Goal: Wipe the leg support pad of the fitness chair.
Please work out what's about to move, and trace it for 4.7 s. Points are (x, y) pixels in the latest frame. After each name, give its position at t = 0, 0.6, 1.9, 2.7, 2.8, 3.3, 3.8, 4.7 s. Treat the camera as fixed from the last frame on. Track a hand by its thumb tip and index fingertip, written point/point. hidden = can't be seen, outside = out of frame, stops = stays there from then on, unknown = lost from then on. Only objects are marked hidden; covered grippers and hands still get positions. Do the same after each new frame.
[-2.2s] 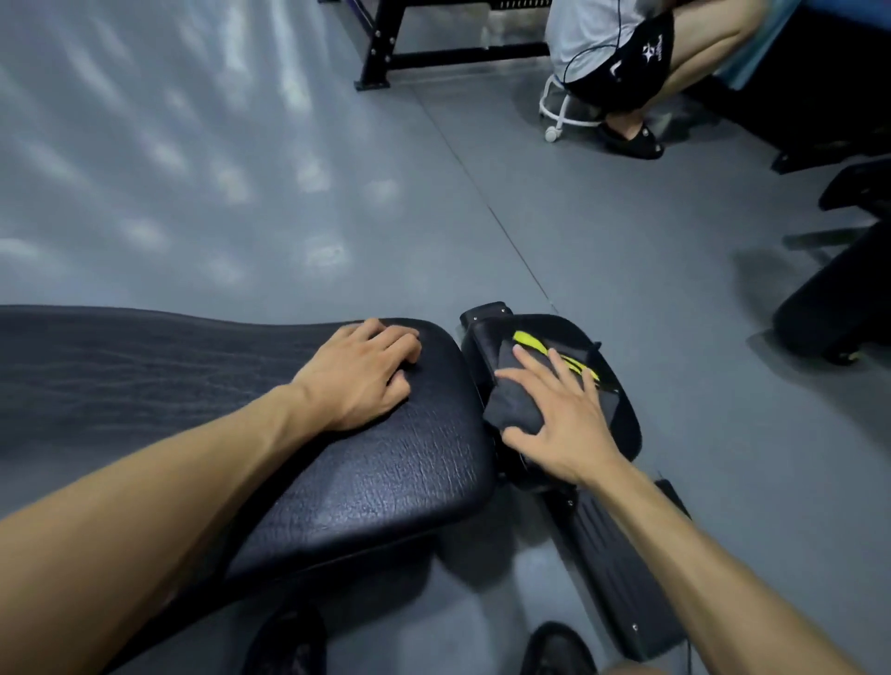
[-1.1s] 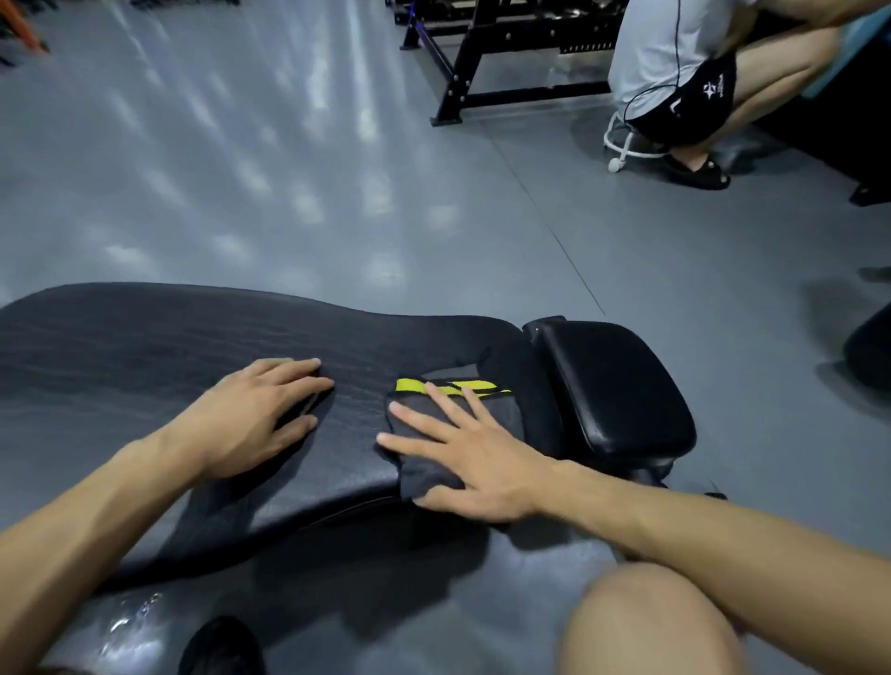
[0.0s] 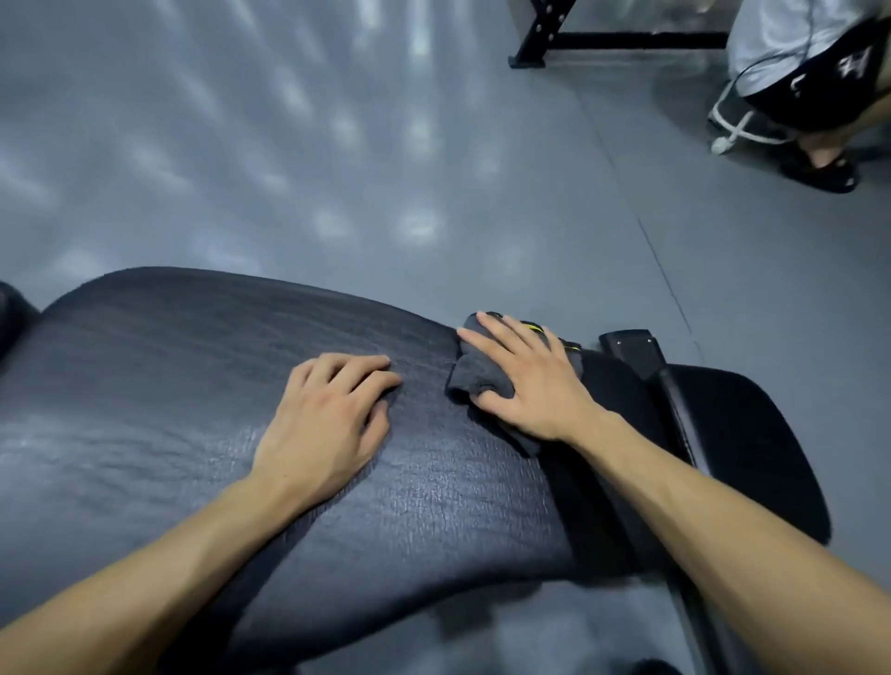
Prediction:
gray and yellow towel: (507, 376) (607, 460) (369, 585) (154, 570) (283, 462) (280, 430) (114, 466) (19, 346)
left hand: (382, 407)/(391, 383) (255, 483)/(274, 425) (64, 553)/(131, 502) outside/(28, 521) outside outside/(2, 425) outside outside
right hand: (479, 394)/(463, 331) (561, 463)/(581, 404) (276, 586)/(335, 495) (66, 619)/(96, 496) (216, 461)/(255, 386) (237, 429)/(255, 359) (93, 496)/(46, 415) outside

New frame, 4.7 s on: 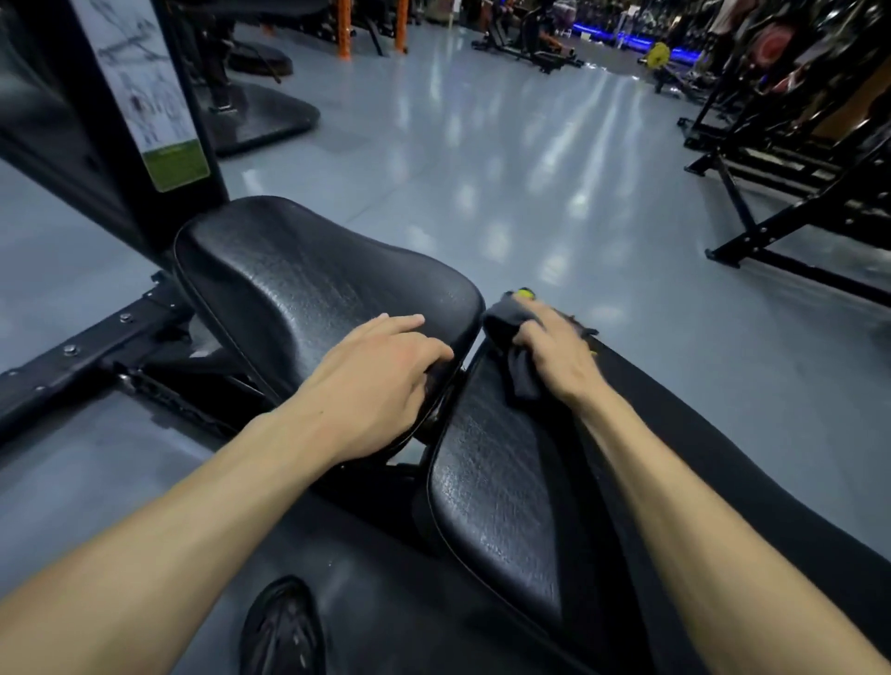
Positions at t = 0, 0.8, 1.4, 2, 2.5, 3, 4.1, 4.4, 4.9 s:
gray and yellow towel: (536, 345) (551, 533) (596, 573) (582, 595) (422, 370) (388, 382) (375, 267) (334, 291) (272, 329)
left hand: (416, 364)/(456, 343) (401, 371)/(446, 358) (375, 405)/(413, 399) (277, 414)/(327, 392) (298, 295)/(320, 285) (304, 293)/(329, 287) (236, 242)/(260, 229) (213, 234)/(237, 222) (126, 220)/(170, 206)
right hand: (519, 337)/(500, 323) (556, 599)/(506, 493) (576, 587)/(562, 489) (527, 582)/(537, 488) (383, 349)/(395, 300) (337, 366)/(361, 313) (351, 227)/(359, 235) (323, 265)/(315, 228) (214, 382)/(245, 286)

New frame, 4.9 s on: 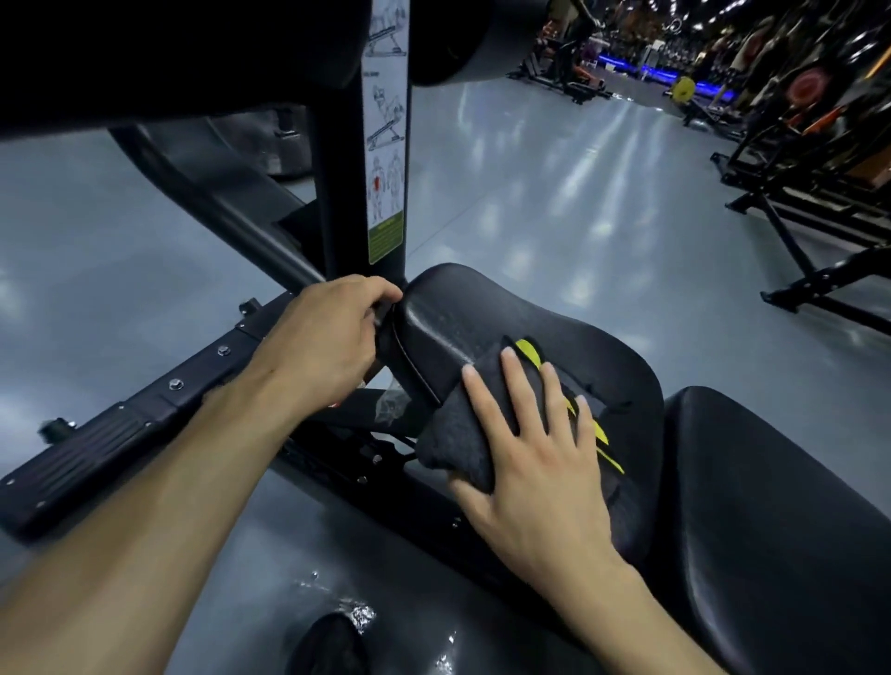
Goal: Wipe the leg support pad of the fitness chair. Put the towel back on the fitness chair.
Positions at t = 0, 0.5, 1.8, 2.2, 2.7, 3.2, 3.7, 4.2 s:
gray and yellow towel: (512, 425) (430, 325) hidden hidden (672, 568) (831, 207) hidden hidden
left hand: (364, 302)/(398, 286) (310, 292)/(357, 259) unknown
right hand: (454, 480)/(475, 374) (367, 375)/(370, 306) outside unknown

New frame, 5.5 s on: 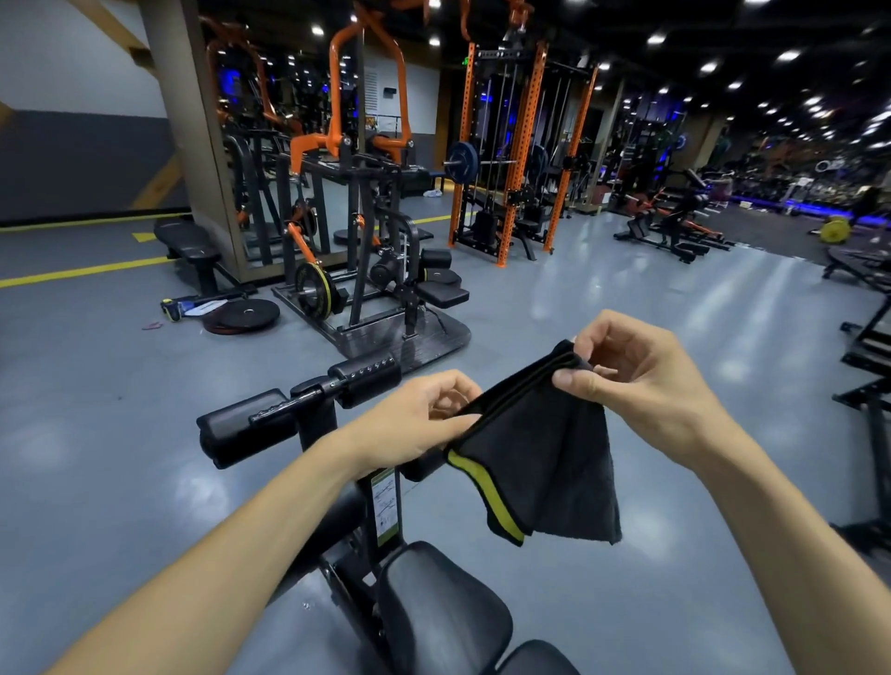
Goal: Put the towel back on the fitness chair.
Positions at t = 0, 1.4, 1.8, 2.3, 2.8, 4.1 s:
gray and yellow towel: (540, 452) (543, 448) (538, 449) (425, 389) (311, 355) (291, 403)
left hand: (485, 422)/(484, 412) (520, 464)/(522, 445) (508, 446)/(505, 447) (378, 369)/(393, 370) (284, 358)/(290, 352) (272, 399)/(269, 405)
right hand: (559, 380)/(583, 370) (556, 381)/(534, 354) (545, 370)/(521, 359) (444, 341)/(437, 330) (329, 334)/(328, 322) (310, 384)/(316, 380)

